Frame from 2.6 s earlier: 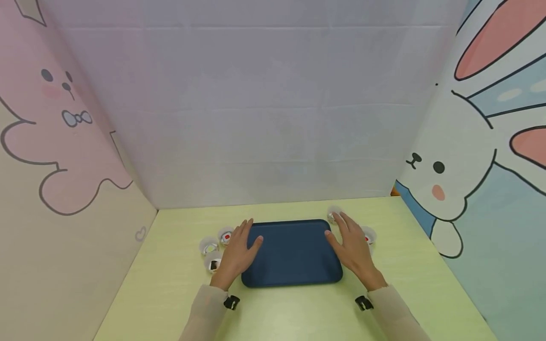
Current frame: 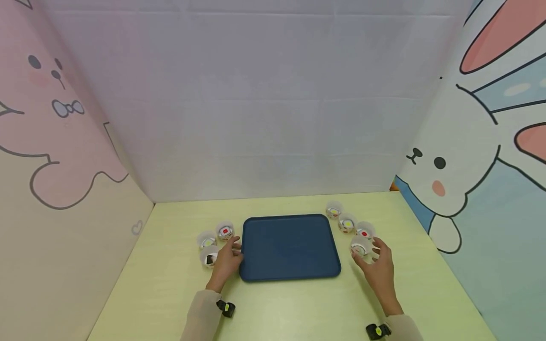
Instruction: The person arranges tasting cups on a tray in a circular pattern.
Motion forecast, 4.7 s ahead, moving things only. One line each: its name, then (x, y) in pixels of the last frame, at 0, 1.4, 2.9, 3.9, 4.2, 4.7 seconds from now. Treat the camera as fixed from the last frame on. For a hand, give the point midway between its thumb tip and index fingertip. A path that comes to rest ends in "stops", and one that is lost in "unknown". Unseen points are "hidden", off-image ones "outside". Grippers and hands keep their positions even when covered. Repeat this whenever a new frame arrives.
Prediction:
small tasting cup with white contents: (360, 246) (360, 246) (362, 241) (350, 224) (344, 220) (332, 217)
right hand: (363, 247) (360, 248) (360, 244) (348, 223) (342, 220) (329, 215)

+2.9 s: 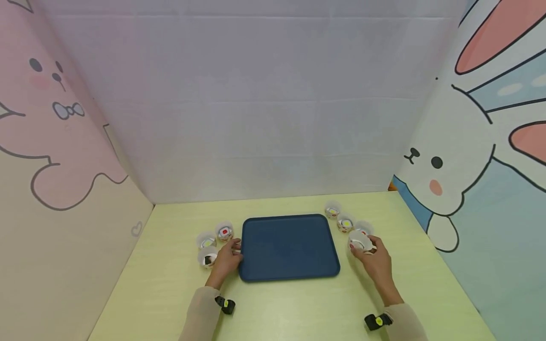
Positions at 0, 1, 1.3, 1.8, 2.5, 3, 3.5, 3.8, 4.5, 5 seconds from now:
small tasting cup with white contents: (360, 241) (348, 223) (343, 219) (331, 216) (311, 214) (300, 215) (291, 217) (289, 219) stops
right hand: (359, 243) (346, 223) (341, 219) (328, 215) (309, 212) (298, 214) (290, 217) (288, 219) stops

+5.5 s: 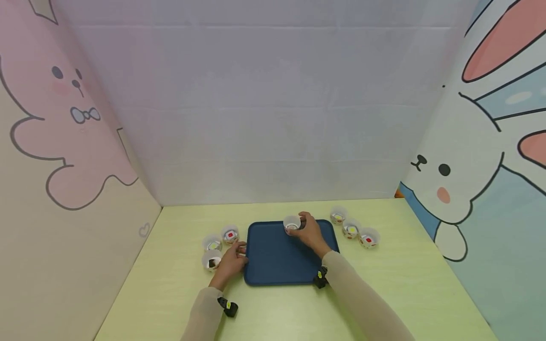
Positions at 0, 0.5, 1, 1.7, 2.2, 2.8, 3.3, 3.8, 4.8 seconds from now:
right hand: (292, 222) (294, 215) (300, 216) (322, 211) (342, 212) (362, 218) (371, 220) (370, 226) (365, 235)

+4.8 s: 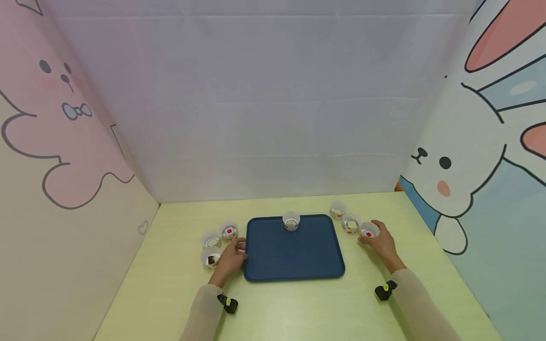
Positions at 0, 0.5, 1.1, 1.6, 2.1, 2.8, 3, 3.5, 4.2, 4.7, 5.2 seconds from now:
small tasting cup with red contents: (369, 232) (369, 232) (374, 232) (376, 227) (372, 221) (362, 216) (357, 215) (338, 215) (319, 218) (312, 221) (309, 225)
right hand: (365, 230) (366, 233) (371, 231) (371, 225) (367, 219) (358, 214) (353, 214) (334, 215) (315, 217) (309, 221) (306, 225)

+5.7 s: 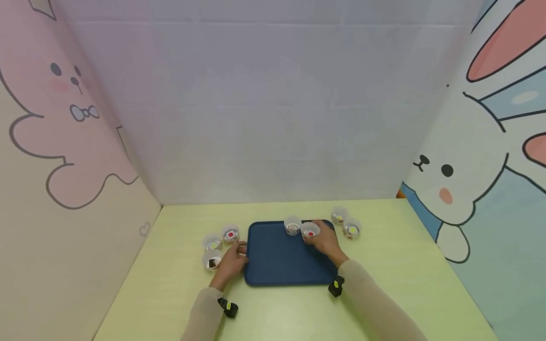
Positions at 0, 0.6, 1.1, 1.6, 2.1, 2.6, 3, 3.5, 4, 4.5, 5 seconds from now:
right hand: (307, 231) (306, 234) (306, 234) (307, 234) (309, 233) (312, 232) (316, 230) (324, 223) (337, 215) (352, 210) (364, 206)

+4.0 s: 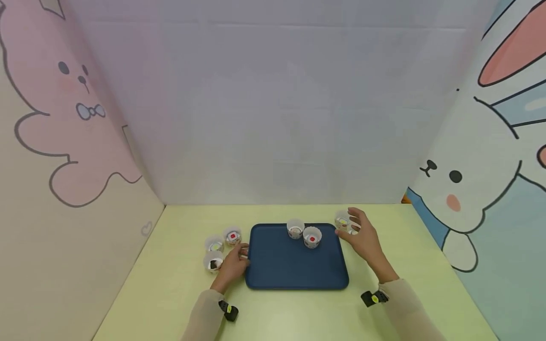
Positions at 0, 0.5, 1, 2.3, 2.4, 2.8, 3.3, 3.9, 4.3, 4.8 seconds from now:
right hand: (341, 219) (356, 215) (368, 211) (364, 220) (362, 220) (355, 225) (352, 228) (353, 231) stops

